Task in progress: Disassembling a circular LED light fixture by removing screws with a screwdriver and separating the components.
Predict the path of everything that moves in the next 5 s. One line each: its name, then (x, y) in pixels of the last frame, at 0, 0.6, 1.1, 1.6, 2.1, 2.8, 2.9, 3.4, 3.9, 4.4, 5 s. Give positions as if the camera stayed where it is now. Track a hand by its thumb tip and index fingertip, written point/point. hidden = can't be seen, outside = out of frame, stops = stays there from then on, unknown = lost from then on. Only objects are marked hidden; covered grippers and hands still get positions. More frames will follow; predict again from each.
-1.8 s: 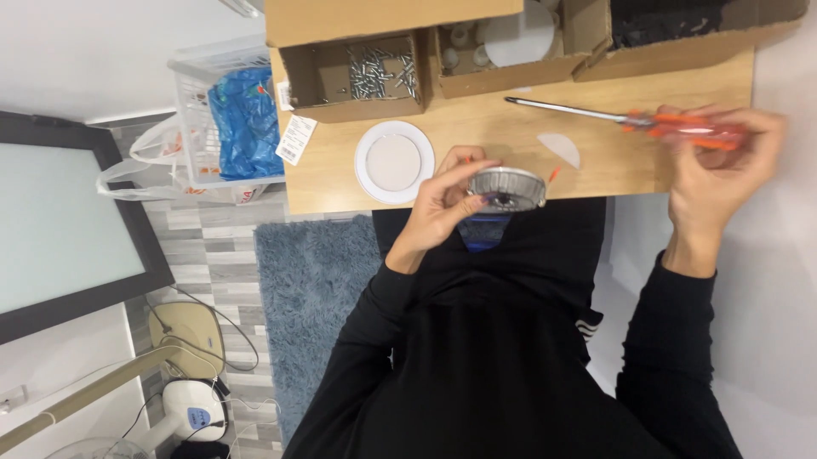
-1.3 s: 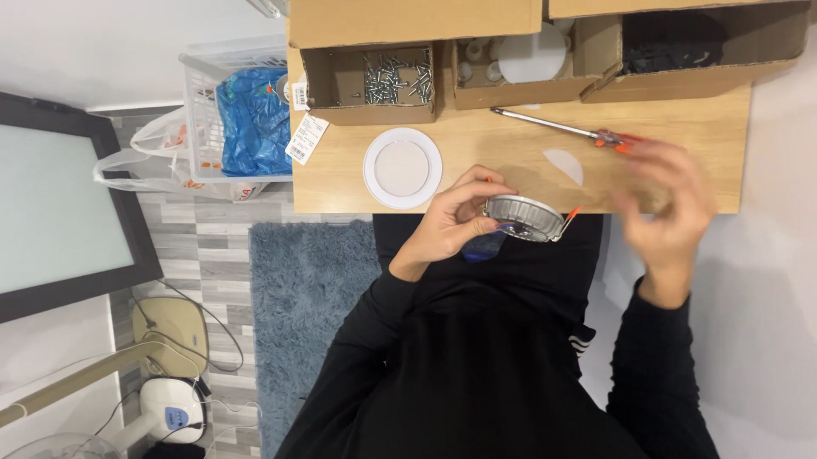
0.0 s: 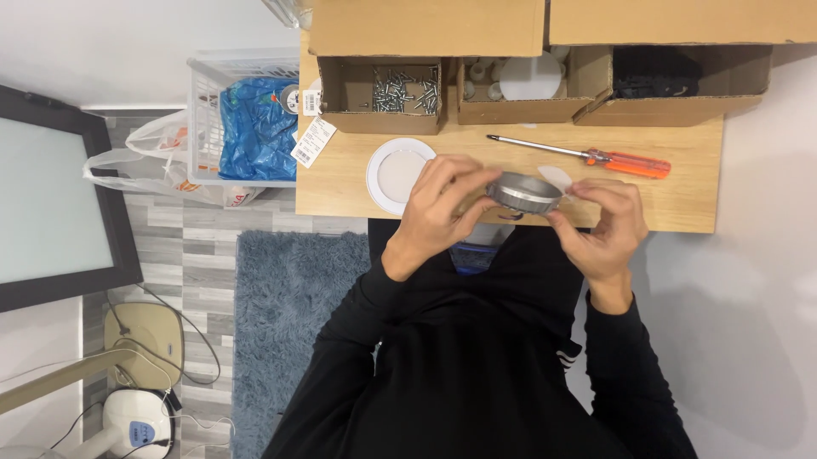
round metal LED housing with orange clips: (525, 194) hidden hidden hidden hidden hidden hidden outside stops
white plastic trim ring: (400, 175) (400, 175) (400, 175) (407, 175) (506, 211) (549, 206) (546, 206) (551, 188) (531, 171) outside hidden
frosted diffuser disc: (401, 175) (401, 175) (401, 175) (411, 176) (499, 211) (506, 74) stops
right hand: (548, 205)/(582, 192) (554, 201)/(592, 176) (550, 206)/(577, 183) (482, 220)/(494, 197) (552, 212)/(520, 191) (588, 215)/(545, 203) (587, 216)/(542, 201) (581, 194)/(581, 166) (571, 174)/(583, 142) outside (662, 171)/(657, 164)

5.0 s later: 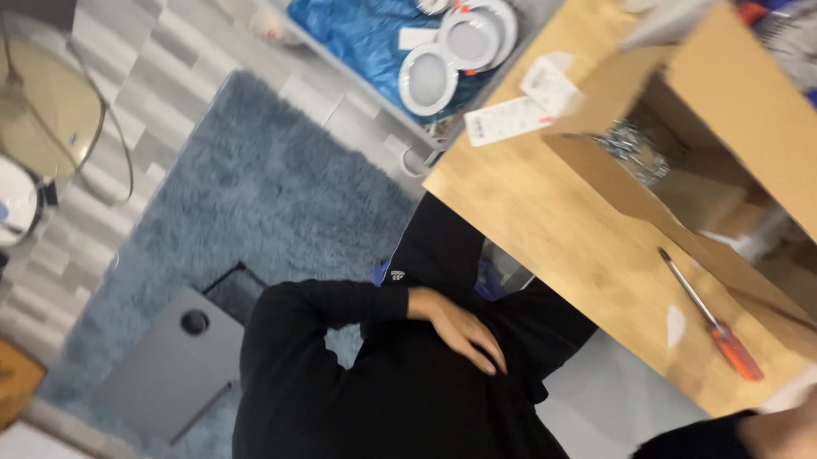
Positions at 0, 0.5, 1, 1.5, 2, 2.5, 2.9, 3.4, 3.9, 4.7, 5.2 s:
round metal LED housing with orange clips: (470, 38) (470, 38) (485, 46) (439, 3) (559, 328) (707, 453) (691, 396) (701, 400) (735, 397) (659, 326) (648, 310)
white plastic trim ring: (470, 38) (470, 38) (485, 46) (433, 0) (533, 314) (679, 428) (669, 371) (678, 374) (635, 325) (588, 305) (596, 317)
frosted diffuser disc: (470, 38) (470, 38) (485, 46) (497, 121) (529, 313) (676, 427) (665, 396) (652, 361) (641, 330) (590, 307) (597, 318)
left hand: (488, 369)/(503, 373) (421, 106)/(420, 105) (502, 75)/(488, 18) (441, 10)/outside (517, 363)/(561, 272) outside/(719, 410) (655, 406)/(713, 324) (679, 426)/(730, 340) (608, 324)/(664, 266) (548, 285)/(615, 236) (553, 300)/(620, 245)
right hand: (736, 376)/(735, 365) (543, 274)/(551, 272) (542, 261)/(547, 261) (552, 275)/(560, 269) (526, 350)/(608, 285) (665, 449)/(695, 375) (646, 399)/(686, 346) (635, 386)/(684, 344) (677, 394)/(744, 355) (622, 304)/(660, 323) (623, 301)/(642, 309)

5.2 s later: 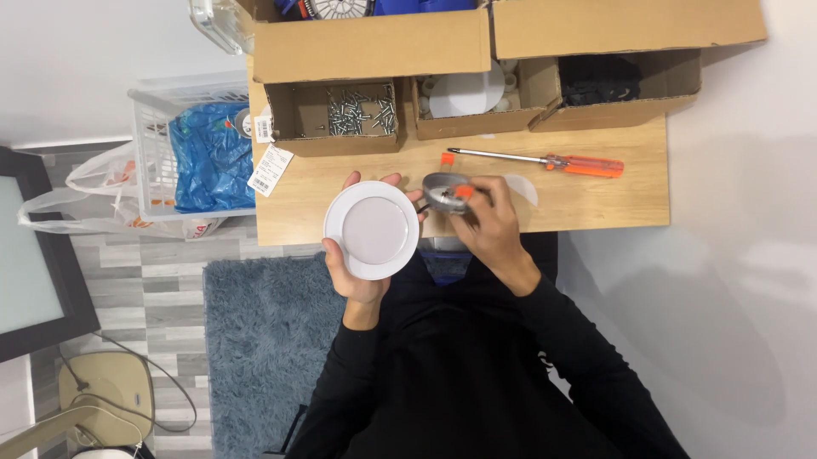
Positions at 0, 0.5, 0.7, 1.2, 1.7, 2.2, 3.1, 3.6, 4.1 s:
round metal LED housing with orange clips: (447, 193) (437, 200) (434, 203) (438, 210) stops
white plastic trim ring: (371, 229) (355, 231) (367, 231) (398, 217) (423, 224) (378, 225) (453, 228) (461, 229) (477, 238)
frosted diffuser disc: (373, 229) (356, 231) (369, 231) (400, 217) (436, 232) (515, 145) (476, 105) stops
left hand: (320, 244)/(354, 174) (306, 245)/(333, 175) (314, 244)/(349, 176) (355, 213)/(392, 165) (397, 229)/(424, 205) (341, 224)/(364, 198) (416, 258)/(422, 178) (432, 251)/(430, 189) (436, 248)/(445, 230)
right hand: (450, 200)/(460, 195) (442, 214)/(433, 204) (438, 226)/(425, 207) (475, 235)/(478, 208) (446, 235)/(449, 221) (540, 149)/(535, 153) (481, 219)/(496, 211) (519, 229)/(503, 220) (507, 231)/(522, 212)

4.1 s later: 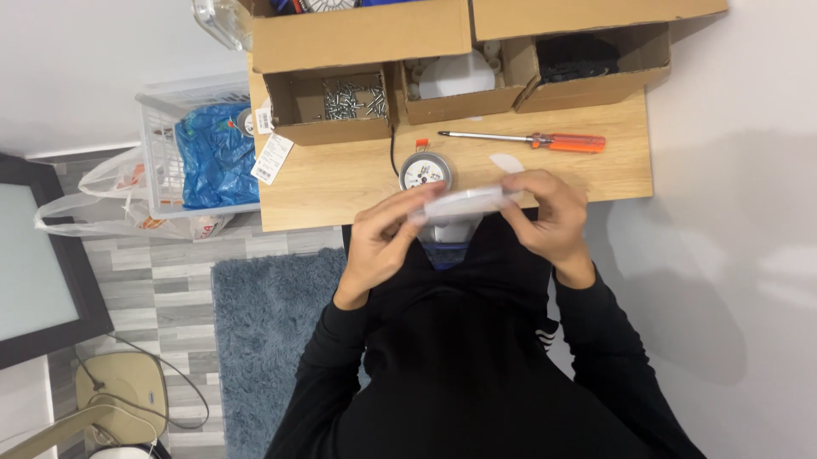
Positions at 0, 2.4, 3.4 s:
orange-handled screwdriver: (523, 139) (523, 139) (584, 168)
round metal LED housing with orange clips: (425, 175) (425, 175) (463, 181)
left hand: (426, 214)/(433, 196) (452, 287)/(453, 271) (489, 205)/(455, 152)
right hand: (494, 197)/(507, 178) (593, 114)/(622, 108) (672, 175)/(645, 152)

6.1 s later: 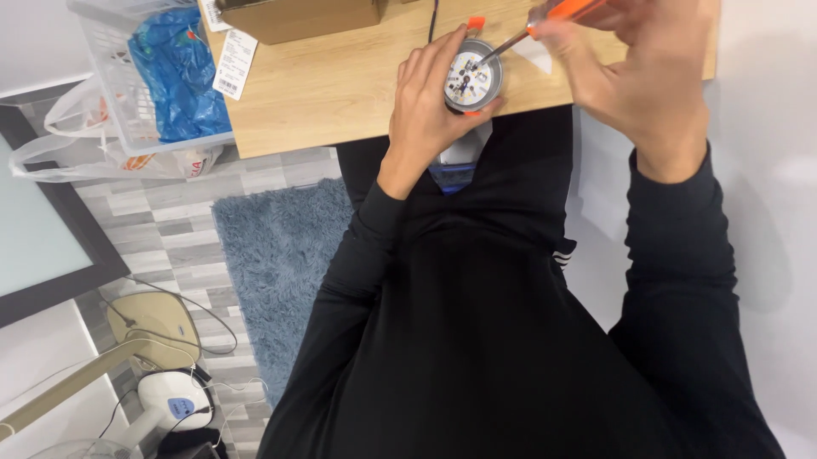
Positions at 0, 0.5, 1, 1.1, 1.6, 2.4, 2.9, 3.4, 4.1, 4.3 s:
orange-handled screwdriver: (543, 26) (550, 42) (558, 60) (551, 57) (547, 54) (555, 76) (576, 80) (547, 28) (545, 58) (532, 62)

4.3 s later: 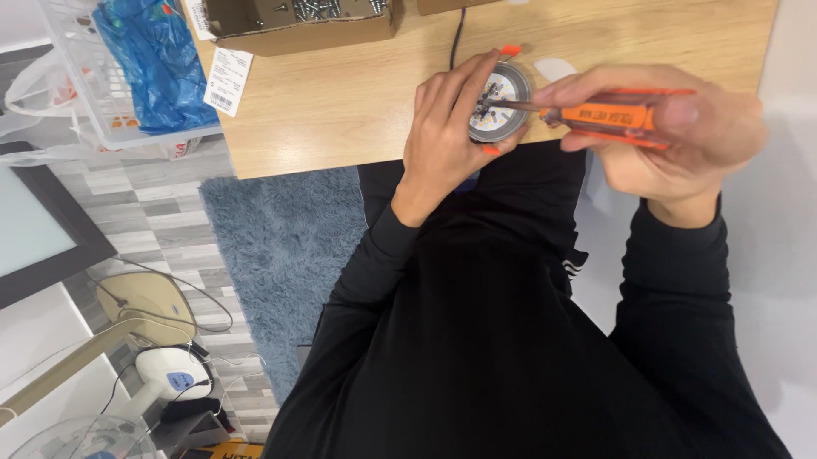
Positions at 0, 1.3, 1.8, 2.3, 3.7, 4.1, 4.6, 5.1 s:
orange-handled screwdriver: (572, 115) hidden hidden hidden (654, 108) (635, 103) (638, 70) (627, 151)
round metal LED housing with orange clips: (498, 102) (501, 95) (498, 96) (482, 107) (522, 111) (519, 102) (515, 73) (508, 124)
left hand: (525, 121)/(492, 58) (528, 118)/(496, 42) (527, 120)/(497, 46) (512, 141)/(477, 54) (497, 143)/(432, 95) (496, 141)/(441, 54) (493, 115)/(422, 43) (467, 139)/(436, 131)

